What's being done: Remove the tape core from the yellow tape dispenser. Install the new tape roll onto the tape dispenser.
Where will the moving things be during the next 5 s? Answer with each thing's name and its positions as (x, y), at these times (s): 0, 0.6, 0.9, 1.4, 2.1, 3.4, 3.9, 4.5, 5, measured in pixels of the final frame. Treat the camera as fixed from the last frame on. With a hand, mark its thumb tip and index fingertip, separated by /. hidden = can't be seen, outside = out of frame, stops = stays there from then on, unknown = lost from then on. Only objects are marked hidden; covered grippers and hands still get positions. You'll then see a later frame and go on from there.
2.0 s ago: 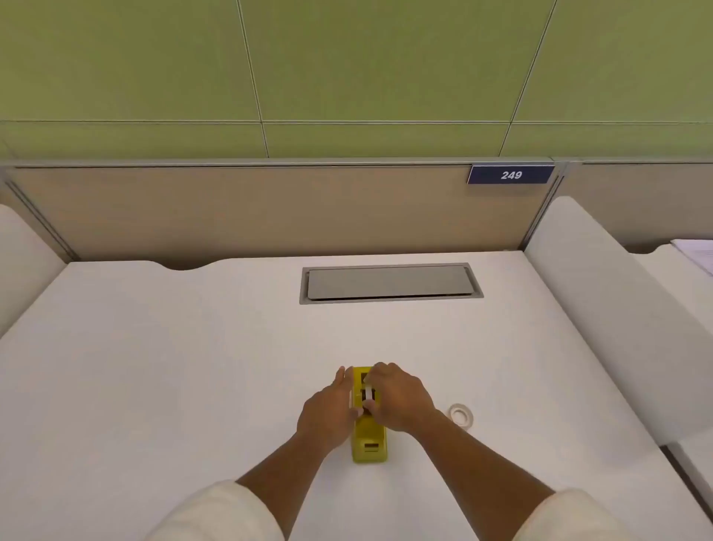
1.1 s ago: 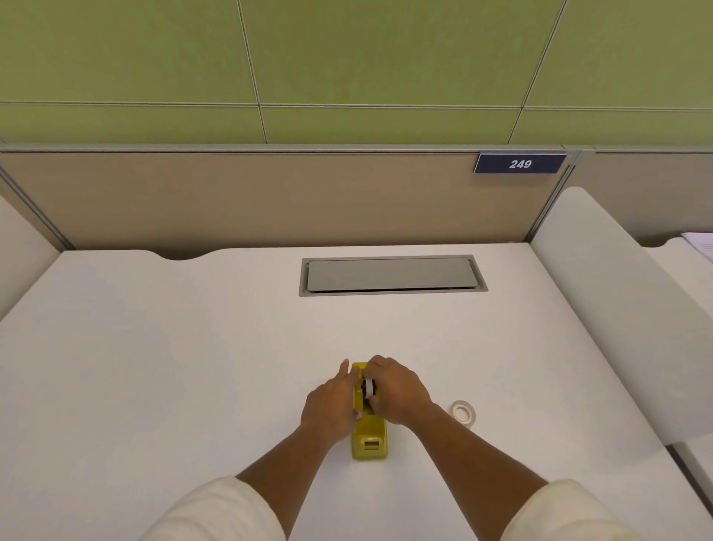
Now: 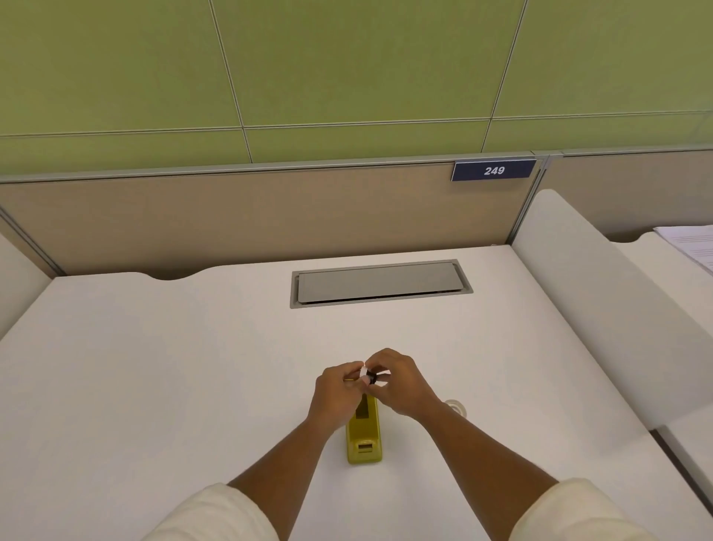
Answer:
empty white tape core ring: (364, 375) (384, 369) (408, 381) (410, 389) (413, 400) stops
black dispenser spindle: (372, 377) (397, 374) (426, 369) (449, 371) (470, 379) (413, 360) (375, 363) (358, 388) (358, 393)
new tape roll: (456, 408) (456, 408) (456, 408) (456, 408) (460, 413) (415, 361) (378, 365) (361, 389) (362, 394)
left hand: (368, 374)/(374, 369) (387, 369)/(381, 355) (408, 384)/(409, 370) (417, 395)/(420, 389) (450, 428)/(463, 402) (412, 375)/(415, 346) (376, 380)/(379, 350) (361, 405)/(364, 374) (367, 411)/(367, 377)
right hand: (365, 385)/(368, 370) (399, 382)/(396, 369) (428, 378)/(427, 366) (453, 381)/(448, 369) (473, 386)/(473, 374) (421, 366)/(418, 354) (393, 370)/(382, 359) (361, 380)/(366, 381) (364, 383)/(365, 384)

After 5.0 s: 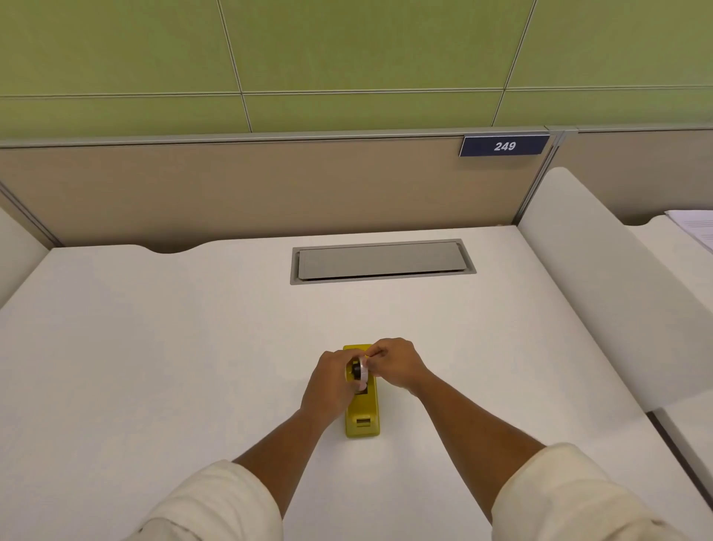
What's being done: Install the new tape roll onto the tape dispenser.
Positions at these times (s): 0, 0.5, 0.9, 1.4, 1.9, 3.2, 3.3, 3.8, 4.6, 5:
left hand: (366, 387)/(366, 354) (361, 384)/(365, 352) (365, 383)/(367, 350) (366, 381)/(358, 352) (364, 381)/(356, 354) (355, 389)/(351, 352) (352, 386)/(350, 351) stops
right hand: (363, 360)/(365, 361) (365, 362)/(365, 360) (369, 364)/(365, 361) (366, 377)/(359, 367) (364, 368)/(361, 375) (364, 390)/(362, 392) (364, 392)/(361, 394) (363, 405)/(362, 409) (364, 436)/(363, 434) (363, 434)/(363, 431)

